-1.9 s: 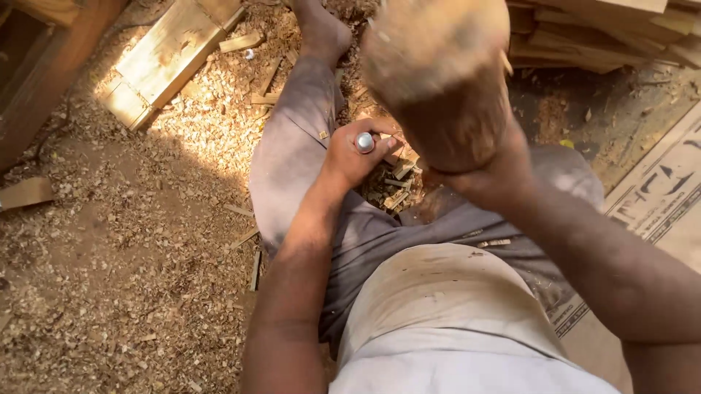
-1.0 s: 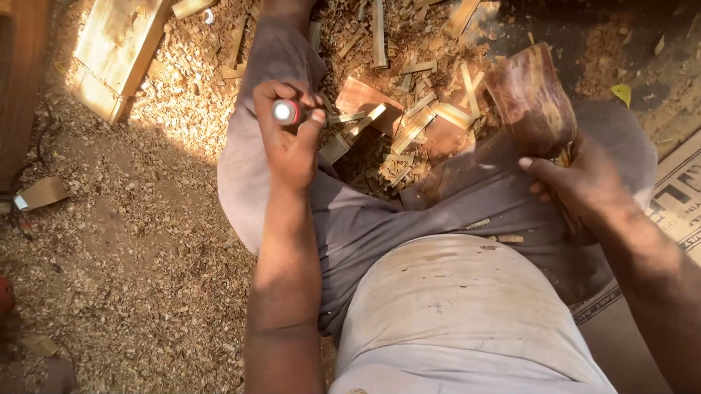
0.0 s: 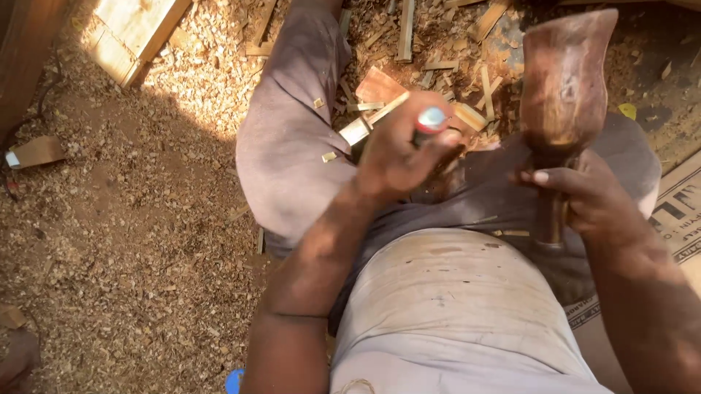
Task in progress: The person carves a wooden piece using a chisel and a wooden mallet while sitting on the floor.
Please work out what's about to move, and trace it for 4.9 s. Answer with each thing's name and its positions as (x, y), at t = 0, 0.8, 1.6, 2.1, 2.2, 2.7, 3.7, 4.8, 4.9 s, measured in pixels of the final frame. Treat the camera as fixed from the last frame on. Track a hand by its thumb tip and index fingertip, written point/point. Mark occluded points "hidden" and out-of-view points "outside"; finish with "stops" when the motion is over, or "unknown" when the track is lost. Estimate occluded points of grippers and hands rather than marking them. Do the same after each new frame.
wooden mallet: (563, 98) (561, 112) (551, 106) (553, 106) (562, 103) (607, 101) (568, 103) (576, 88) (555, 81)
chisel with black and red handle: (429, 124) (530, 141) (520, 133) (520, 130) (528, 126) (568, 128) (534, 135) (533, 118) (512, 112)
notched wooden plank: (361, 126) (362, 124) (379, 121) (369, 139) (369, 139) (369, 139) (359, 107) (435, 15) (435, 15)
left hand: (444, 134)/(441, 113) (237, 194)/(244, 200) (284, 195)/(277, 180) (273, 196)/(267, 184) (263, 209)/(258, 197) (255, 177)/(230, 135) (404, 133)/(384, 67) (473, 117)/(451, 74) (509, 112)/(499, 97)
right hand: (530, 177)/(520, 150) (554, 156)/(551, 150) (549, 146)/(545, 136) (548, 145)/(550, 135) (553, 143)/(553, 135) (594, 146)/(587, 147) (563, 151)/(563, 146) (555, 144)/(555, 127) (534, 145)/(533, 121)

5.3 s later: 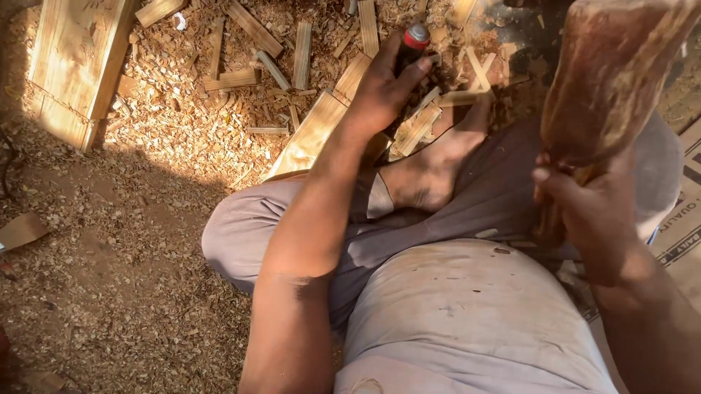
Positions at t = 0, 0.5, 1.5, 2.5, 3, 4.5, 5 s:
wooden mallet: (605, 90) (655, 113) (482, 68) (466, 68) (569, 91) (609, 74) (538, 66)
chisel with black and red handle: (410, 50) (421, 70) (414, 61) (408, 57) (376, 28) (389, 32) (359, 23)
left hand: (426, 66)/(422, 38) (433, 86)/(434, 57) (431, 79)/(426, 41) (423, 72)/(416, 29) (402, 45)/(391, 15) (404, 45)/(393, 20) (380, 22)/(374, 8)
right hand: (538, 166)/(567, 118) (610, 155)/(649, 113) (503, 138)/(496, 87) (502, 127)/(541, 50) (543, 144)/(626, 70) (536, 109)/(574, 61) (513, 120)/(571, 15)

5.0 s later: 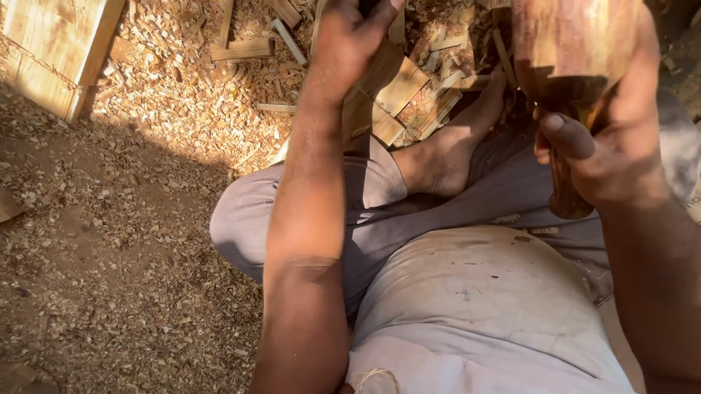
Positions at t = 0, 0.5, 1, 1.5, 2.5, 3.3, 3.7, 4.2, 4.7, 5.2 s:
wooden mallet: (572, 57) (505, 44) (467, 50) (501, 119) (505, 143) (450, 112) (455, 83) (587, 137) (480, 104) (445, 116)
chisel with black and red handle: (370, 7) (382, 16) (372, 21) (343, 49) (338, 39) (324, 50) (363, 71) (358, 85) (338, 65) (363, 72)
left hand: (394, 6)/outside (401, 31)/outside (393, 25)/(381, 1) (367, 60)/(347, 26) (370, 51)/(354, 41) (361, 52)/(351, 43) (387, 87)/(388, 63) (395, 93)/(389, 64) (378, 72)/(369, 42) (395, 80)/(384, 58)
right hand: (541, 112)/(611, 5) (497, 90)/(530, 42) (480, 104)/(500, 5) (506, 189)/(540, 110) (504, 228)/(560, 127) (464, 183)/(516, 76) (469, 169)/(505, 95) (538, 207)/(646, 127) (493, 187)/(536, 94) (476, 185)/(507, 95)

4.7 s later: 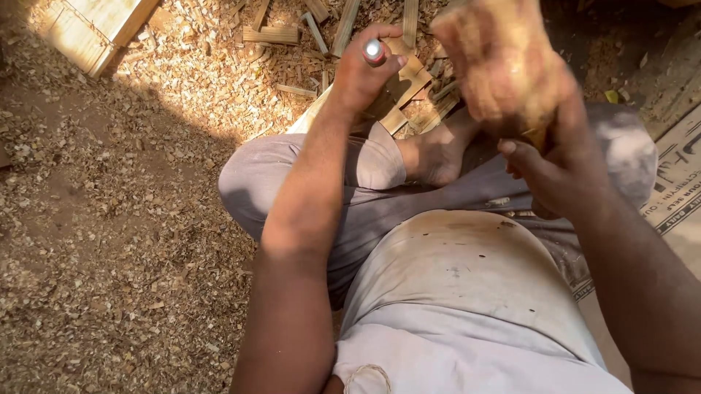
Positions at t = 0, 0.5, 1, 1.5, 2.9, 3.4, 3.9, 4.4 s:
wooden mallet: (498, 71) (465, 88) (566, 84) (590, 90) (569, 104) (498, 35) (545, 64) (506, 57)
chisel with black and red handle: (373, 51) (391, 63) (413, 92) (401, 92) (425, 33) (429, 32) (437, 29) (442, 41)
left hand: (407, 61)/(402, 36) (418, 73)/(411, 55) (431, 107)/(428, 90) (429, 105)/(427, 81) (438, 43)/(433, 22) (438, 48)/(438, 13) (450, 34)/(447, 23) (443, 56)/(449, 17)
right hand: (503, 145)/(543, 65) (485, 151)/(518, 71) (494, 162)/(532, 116) (532, 163)/(609, 99) (565, 151)/(584, 115) (504, 65)/(517, 12) (542, 102)/(562, 66) (511, 94)/(530, 54)

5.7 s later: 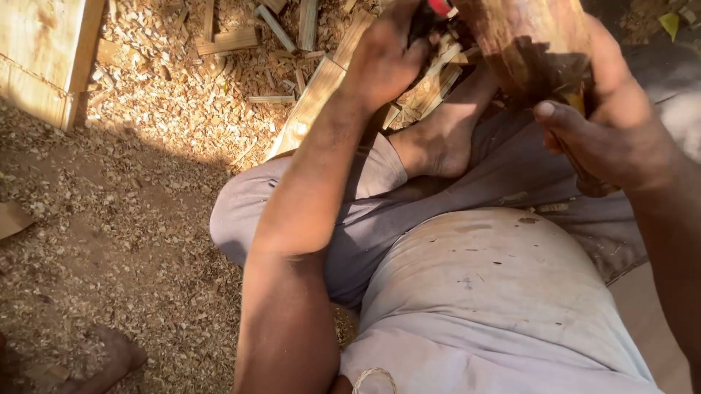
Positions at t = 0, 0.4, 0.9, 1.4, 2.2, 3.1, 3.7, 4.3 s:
wooden mallet: (531, 55) (574, 54) (513, 43) (537, 20) (526, 25) (478, 10) (482, 30) (542, 60)
chisel with black and red handle: (429, 17) (435, 25) (422, 34) outside (377, 4) outside outside (504, 114)
left hand: (435, 37)/outside (448, 47)/(443, 6) (427, 47)/(423, 8) (389, 21)/outside (392, 26)/outside (382, 7)/outside (390, 19)/outside (325, 72)/(293, 41)
right hand: (539, 110)/(567, 21) (537, 112)/(588, 34) (525, 114)/(539, 36) (493, 91)/(539, 5) (486, 90)/(530, 13) (472, 66)/outside (489, 93)/(480, 35) (557, 146)/(570, 72)

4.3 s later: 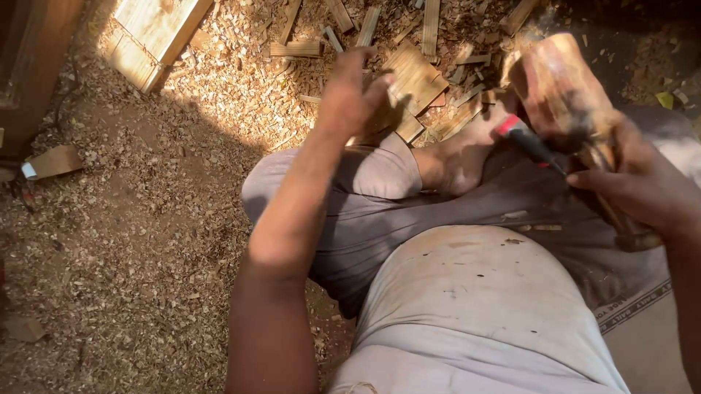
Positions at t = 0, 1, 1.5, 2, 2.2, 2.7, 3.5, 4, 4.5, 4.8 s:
wooden mallet: (567, 104) (578, 91) (569, 86) (588, 91) (553, 94) (659, 93) (558, 43) (567, 54) (681, 64) (532, 48)
chisel with black and red handle: (530, 144) (547, 123) (541, 123) (552, 130) (514, 135) (477, 29) (475, 49) (466, 36) stops
notched wooden plank: (386, 104) (368, 94) (382, 103) (371, 99) stops
left hand: (388, 83)/(369, 57) (373, 120)/(363, 92) (393, 144)/(359, 69) (448, 135)/(434, 91) (520, 126)/(528, 123) (479, 40)/(477, 22) (486, 70)/(482, 37) (473, 58)/(470, 32) (480, 51)/(475, 19) (482, 55)/(476, 19)
right hand: (573, 178)/(590, 118) (582, 145)/(594, 124) (579, 150)/(595, 130) (580, 163)/(601, 118) (542, 166)/(561, 118) (602, 154)/(641, 128) (558, 108)/(596, 35) (555, 116)/(589, 47) (662, 97)/(651, 89) (544, 107)/(570, 59)

